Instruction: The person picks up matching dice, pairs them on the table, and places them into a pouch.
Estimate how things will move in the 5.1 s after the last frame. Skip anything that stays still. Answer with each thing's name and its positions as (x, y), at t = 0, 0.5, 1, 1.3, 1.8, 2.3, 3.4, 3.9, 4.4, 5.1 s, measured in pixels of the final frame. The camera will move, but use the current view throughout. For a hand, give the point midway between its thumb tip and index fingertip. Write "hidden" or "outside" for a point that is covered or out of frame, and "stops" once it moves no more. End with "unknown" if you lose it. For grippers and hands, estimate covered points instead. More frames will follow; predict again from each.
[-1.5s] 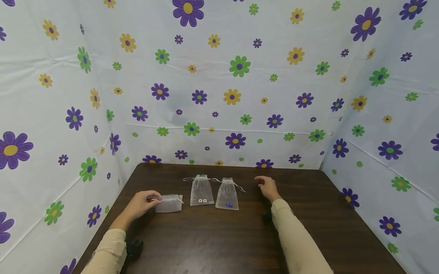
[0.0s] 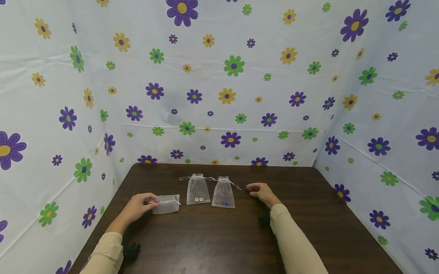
red die: (261, 181) (261, 181) (261, 181) (261, 181) (261, 181) (260, 182) (260, 183) (261, 184) (258, 190) (256, 193)
right hand: (249, 192) (250, 195) (249, 195) (249, 194) (260, 183) (263, 182) (261, 184) (262, 187) (258, 192) (257, 196)

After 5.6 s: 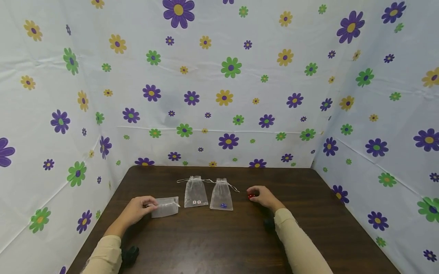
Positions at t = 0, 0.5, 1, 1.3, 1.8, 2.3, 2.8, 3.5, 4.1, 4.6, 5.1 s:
red die: (252, 196) (251, 195) (251, 195) (251, 195) (249, 193) (247, 191) (245, 188) (236, 184) (229, 181) (221, 181) (213, 182)
right hand: (250, 198) (249, 198) (249, 199) (249, 198) (248, 196) (246, 193) (243, 191) (234, 187) (226, 184) (217, 184) (209, 185)

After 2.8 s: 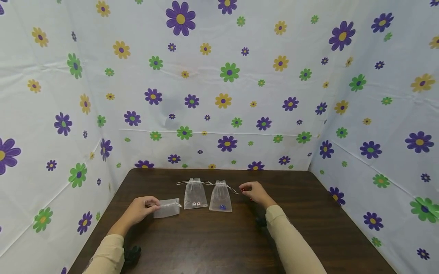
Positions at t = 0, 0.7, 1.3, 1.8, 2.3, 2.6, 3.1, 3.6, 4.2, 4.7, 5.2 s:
red die: (244, 190) (235, 185) (228, 183) (220, 182) (212, 183) (208, 183) (199, 183) (193, 183) (186, 185) (180, 188) (175, 206)
left hand: (157, 209) (160, 209) (161, 207) (162, 207) stops
right hand: (242, 192) (232, 188) (225, 186) (216, 185) (208, 186) (203, 187) (196, 186) (188, 186) (181, 189) (175, 193) (178, 188)

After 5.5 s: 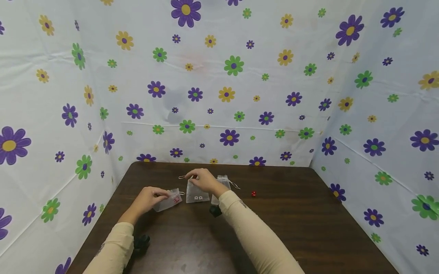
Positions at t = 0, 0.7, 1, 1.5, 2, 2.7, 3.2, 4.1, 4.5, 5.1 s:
red die: (254, 193) (254, 193) (254, 193) (252, 192) (251, 192) (252, 193) (253, 192) (252, 190) (247, 187) (237, 182)
right hand: (186, 181) (213, 180) (226, 183) (243, 189) (247, 194) (249, 195) (249, 195) (247, 193) (243, 189) (232, 184)

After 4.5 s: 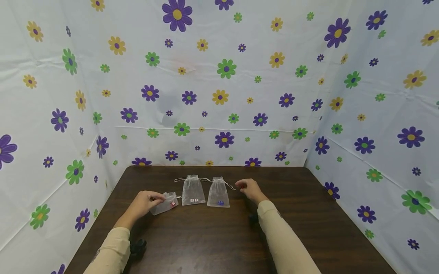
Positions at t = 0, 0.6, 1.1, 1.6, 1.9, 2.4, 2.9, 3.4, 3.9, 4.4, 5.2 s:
red die: (242, 187) (232, 182) (223, 179) (214, 178) (206, 176) (195, 177) (179, 178) (170, 180) (166, 208) (165, 203) (166, 212)
left hand: (161, 202) (163, 202) (163, 203) (163, 202) (164, 202) (162, 203) (163, 203) (164, 202) (161, 200) (156, 191) (152, 189)
right hand: (238, 190) (227, 185) (219, 182) (210, 181) (202, 180) (189, 181) (174, 184) (164, 186) (170, 189) (169, 189) (172, 186)

